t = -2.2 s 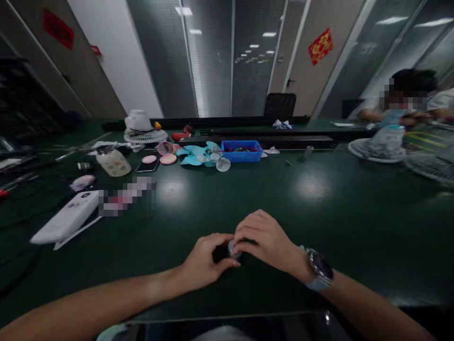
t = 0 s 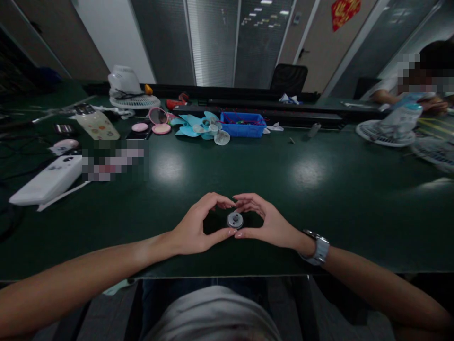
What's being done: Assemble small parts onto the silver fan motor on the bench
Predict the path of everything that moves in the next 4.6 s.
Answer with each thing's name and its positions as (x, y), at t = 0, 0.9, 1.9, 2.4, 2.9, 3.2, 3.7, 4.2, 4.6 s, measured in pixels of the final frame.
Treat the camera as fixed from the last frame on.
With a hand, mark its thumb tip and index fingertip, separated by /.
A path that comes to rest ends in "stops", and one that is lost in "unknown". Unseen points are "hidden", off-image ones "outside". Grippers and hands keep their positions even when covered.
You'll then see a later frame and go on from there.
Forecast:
small silver fan motor: (235, 221) (235, 222) (236, 229) (234, 237) (234, 234) (235, 236) (235, 234) (237, 225) (238, 212)
left hand: (234, 232)/(236, 207) (236, 228)/(240, 219) (236, 231)/(240, 218) (232, 238)/(239, 194) (237, 240)/(227, 213) (233, 236)/(236, 193) (235, 232)/(226, 219) (218, 202)/(208, 186) (218, 213)/(222, 188)
right hand: (236, 239)/(234, 200) (229, 238)/(228, 219) (226, 244)/(234, 227) (225, 254)/(231, 235) (224, 252)/(234, 233) (224, 250)/(233, 232) (225, 248)/(235, 230) (229, 241)/(233, 221) (233, 225)/(230, 201)

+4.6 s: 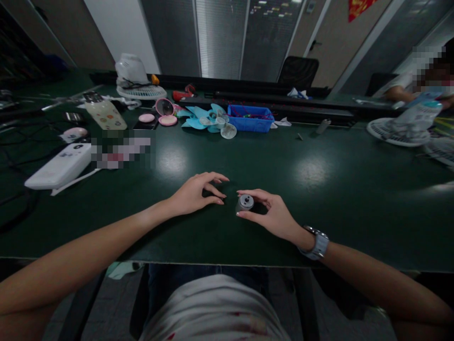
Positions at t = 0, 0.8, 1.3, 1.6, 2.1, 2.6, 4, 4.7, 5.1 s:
small silver fan motor: (245, 205) (240, 212) (239, 211) (239, 213) (239, 215) (238, 212) (243, 208) stops
left hand: (224, 205)/(229, 180) (242, 208)/(238, 184) (240, 218)/(241, 178) (240, 215)/(240, 182) (241, 208)/(233, 196) (227, 190)/(215, 175) (246, 204)/(243, 183) (245, 212)/(245, 186) (245, 213)/(242, 184)
right hand: (239, 216)/(237, 193) (233, 226)/(231, 208) (233, 225)/(231, 208) (233, 225)/(230, 207) (232, 229)/(230, 210) (234, 226)/(230, 204) (235, 220)/(235, 202) stops

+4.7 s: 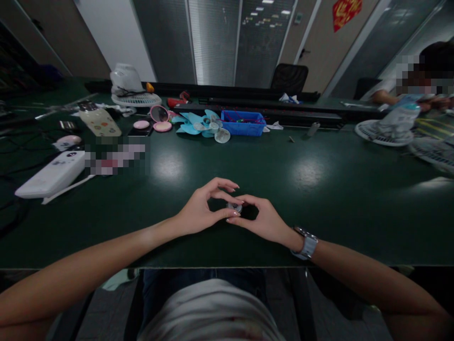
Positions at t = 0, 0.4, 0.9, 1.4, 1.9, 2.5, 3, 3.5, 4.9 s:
left hand: (237, 214)/(236, 188) (237, 215)/(233, 187) (231, 201)/(219, 192) (215, 199)/(212, 182) (228, 195)/(221, 179) (239, 207)/(241, 201) (238, 209)/(240, 183) (236, 207)/(234, 179) (225, 193)/(223, 171)
right hand: (229, 221)/(229, 208) (227, 224)/(227, 207) (225, 230)/(225, 212) (230, 220)/(229, 202) stops

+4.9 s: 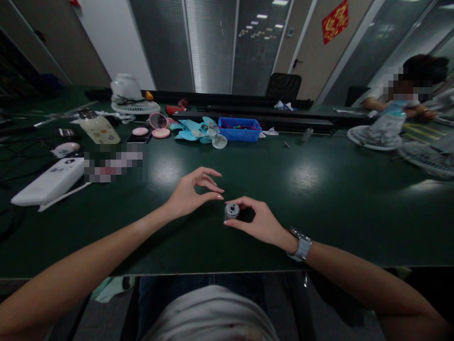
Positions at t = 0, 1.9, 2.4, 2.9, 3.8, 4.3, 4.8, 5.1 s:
small silver fan motor: (231, 212) (230, 212) (230, 213) (230, 212) (235, 224) (232, 227) stops
right hand: (227, 225)/(226, 208) (235, 210)/(226, 202) (242, 207)/(231, 201) (239, 209)/(226, 203) (235, 222)/(232, 222) (234, 227)/(230, 215) (232, 225)/(232, 221) (233, 225)/(229, 223)

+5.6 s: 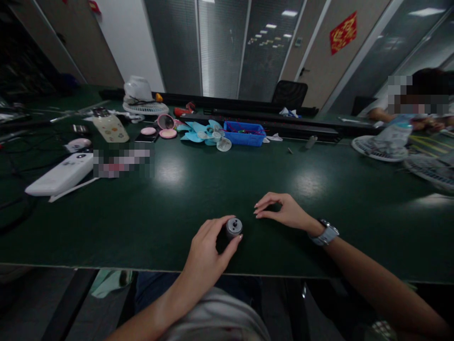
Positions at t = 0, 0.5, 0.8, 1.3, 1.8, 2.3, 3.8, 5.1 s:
right hand: (258, 217)/(255, 207) (253, 216)/(251, 205) (238, 226)/(238, 216) (234, 232)/(229, 218) (236, 227)/(230, 221) (237, 222)/(234, 222) (257, 215)/(253, 206) (237, 227)/(231, 219)

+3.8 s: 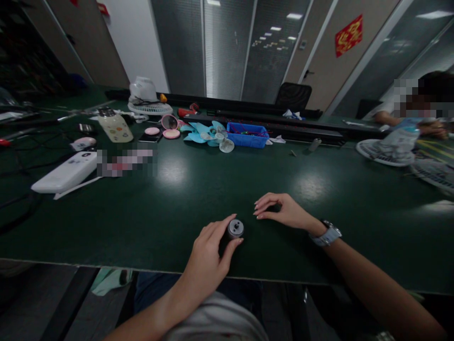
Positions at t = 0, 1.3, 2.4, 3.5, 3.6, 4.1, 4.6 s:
right hand: (259, 218)/(255, 208) (238, 230)/(232, 221) (234, 228)/(233, 220) (258, 220)/(255, 212) (255, 215)/(253, 208) (236, 231)/(233, 224) (239, 231)/(235, 223)

